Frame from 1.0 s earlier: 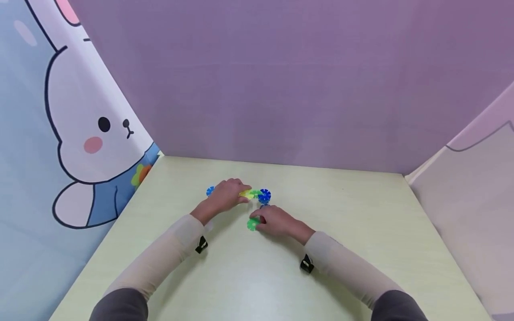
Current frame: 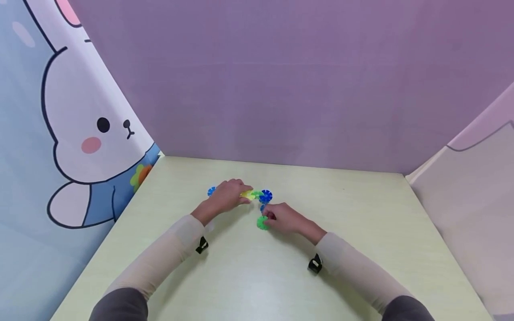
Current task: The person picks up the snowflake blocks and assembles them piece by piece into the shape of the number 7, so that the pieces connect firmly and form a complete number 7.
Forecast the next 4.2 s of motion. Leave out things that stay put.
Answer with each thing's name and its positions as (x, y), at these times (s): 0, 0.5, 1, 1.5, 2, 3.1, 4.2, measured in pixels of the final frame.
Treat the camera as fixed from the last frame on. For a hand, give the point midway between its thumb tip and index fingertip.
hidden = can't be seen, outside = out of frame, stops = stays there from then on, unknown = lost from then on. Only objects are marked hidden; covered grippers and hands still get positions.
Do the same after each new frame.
multicolored snowflake block chain: (248, 194) (248, 196) (249, 199) (248, 200) (249, 199) (244, 201) (226, 199)
green snowflake block: (262, 223) (270, 216) (277, 208) (278, 203) (278, 200) (273, 202) (272, 203)
left hand: (250, 197) (250, 198) (251, 202) (250, 203) (251, 202) (247, 204) (265, 207)
right hand: (262, 222) (271, 218) (278, 211) (280, 207) (278, 204) (272, 207) (271, 208)

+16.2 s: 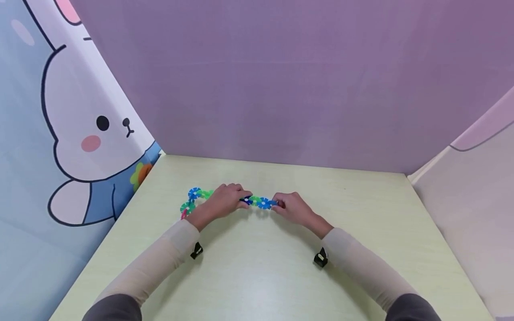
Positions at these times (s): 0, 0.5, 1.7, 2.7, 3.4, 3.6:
multicolored snowflake block chain: (210, 194) (216, 187) (248, 184) (255, 193) (262, 201) (264, 204)
green snowflake block: (256, 201) (257, 197) (272, 195) (274, 211) (272, 225) (271, 228)
blue snowflake block: (263, 203) (265, 201) (279, 200) (280, 217) (274, 233) (271, 237)
blue snowflake block: (272, 203) (274, 202) (287, 203) (287, 223) (279, 241) (275, 244)
left hand: (249, 201) (250, 198) (214, 175) (224, 176) (242, 176) (245, 177)
right hand: (271, 207) (272, 206) (286, 208) (282, 225) (273, 247) (271, 251)

